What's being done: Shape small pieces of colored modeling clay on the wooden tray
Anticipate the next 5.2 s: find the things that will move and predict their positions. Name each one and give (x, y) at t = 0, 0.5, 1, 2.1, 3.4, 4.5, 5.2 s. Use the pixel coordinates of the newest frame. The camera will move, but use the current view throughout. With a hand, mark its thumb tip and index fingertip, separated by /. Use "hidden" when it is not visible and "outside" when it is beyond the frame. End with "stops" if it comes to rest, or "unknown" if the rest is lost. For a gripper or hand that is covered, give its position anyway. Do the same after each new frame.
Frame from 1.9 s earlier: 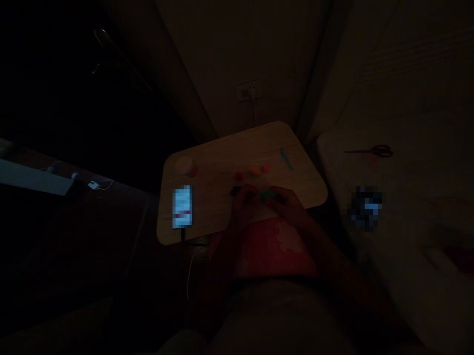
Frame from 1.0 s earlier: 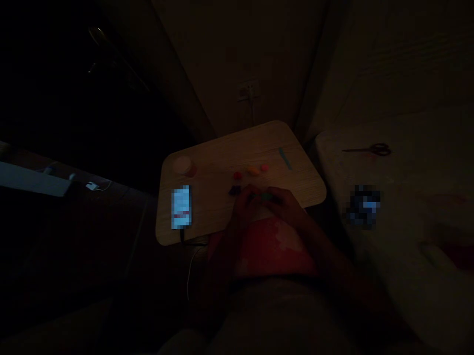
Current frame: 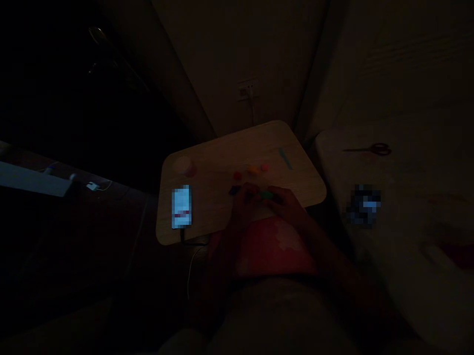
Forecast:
left hand: (262, 194)/(254, 196) (263, 196)/(258, 195) (263, 196)/(256, 196) (267, 200)/(259, 194) (251, 196)/(249, 190) (220, 192)/(218, 188) (262, 194)/(259, 190)
right hand: (262, 201)/(266, 202) (261, 201)/(265, 203) (262, 199)/(266, 200) (266, 196)/(272, 198) (266, 192)/(270, 193) (267, 194)/(270, 195) (267, 192)/(269, 188)

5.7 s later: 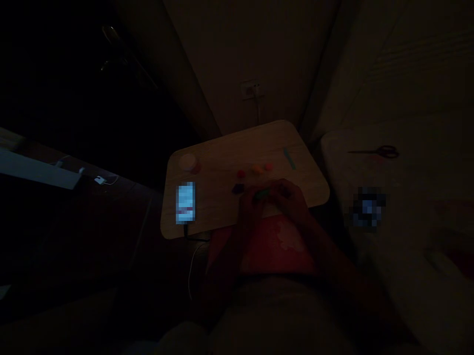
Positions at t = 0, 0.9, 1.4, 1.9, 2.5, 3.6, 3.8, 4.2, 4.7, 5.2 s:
left hand: (269, 195)/(268, 191) (268, 195)/(268, 200) (269, 196)/(268, 201) (267, 193)/(264, 201) (260, 191)/(260, 199) (263, 191)/(261, 200) stops
right hand: (268, 193)/(271, 189) (265, 193)/(271, 200) (267, 195)/(271, 203) (277, 183)/(278, 193) (271, 187)/(268, 188) (276, 185)/(282, 197) (269, 191)/(273, 193) (270, 191)/(270, 200) (273, 187)/(276, 193) (268, 193)/(266, 195)

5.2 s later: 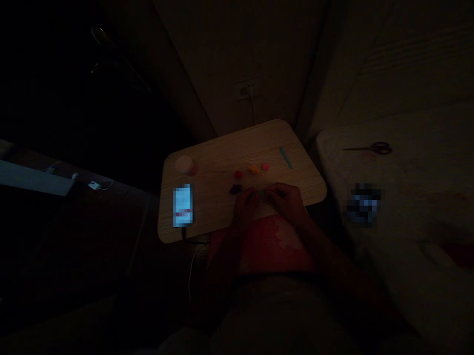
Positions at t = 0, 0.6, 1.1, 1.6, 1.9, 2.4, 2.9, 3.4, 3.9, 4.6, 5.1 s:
right hand: (265, 193)/(264, 195) (270, 187)/(275, 199) (269, 190)/(270, 189) (267, 194)/(268, 191) (265, 194)/(264, 188) (267, 192)/(265, 190) (268, 190)/(265, 189) (262, 199)/(259, 200) (262, 197)/(265, 206) (270, 188)/(265, 188) (264, 195)/(265, 203)

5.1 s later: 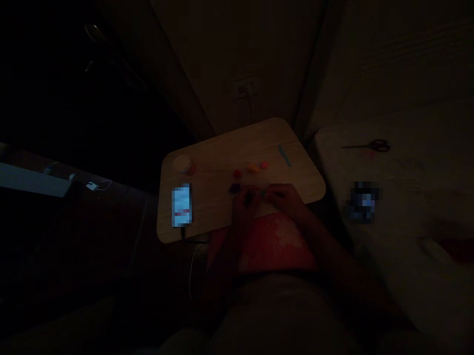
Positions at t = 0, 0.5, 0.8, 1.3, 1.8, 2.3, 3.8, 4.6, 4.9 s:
left hand: (260, 195)/(259, 192) (263, 197)/(262, 195) (262, 195)/(260, 196) (266, 200)/(265, 199) (269, 204)/(269, 203) (268, 204)/(268, 204) (271, 208)/(263, 208) (268, 204)/(267, 204) (269, 204)/(267, 205)
right hand: (263, 194)/(265, 202) (263, 195)/(262, 195) (263, 196)/(265, 198) (263, 204)/(263, 201) (264, 208)/(264, 205) stops

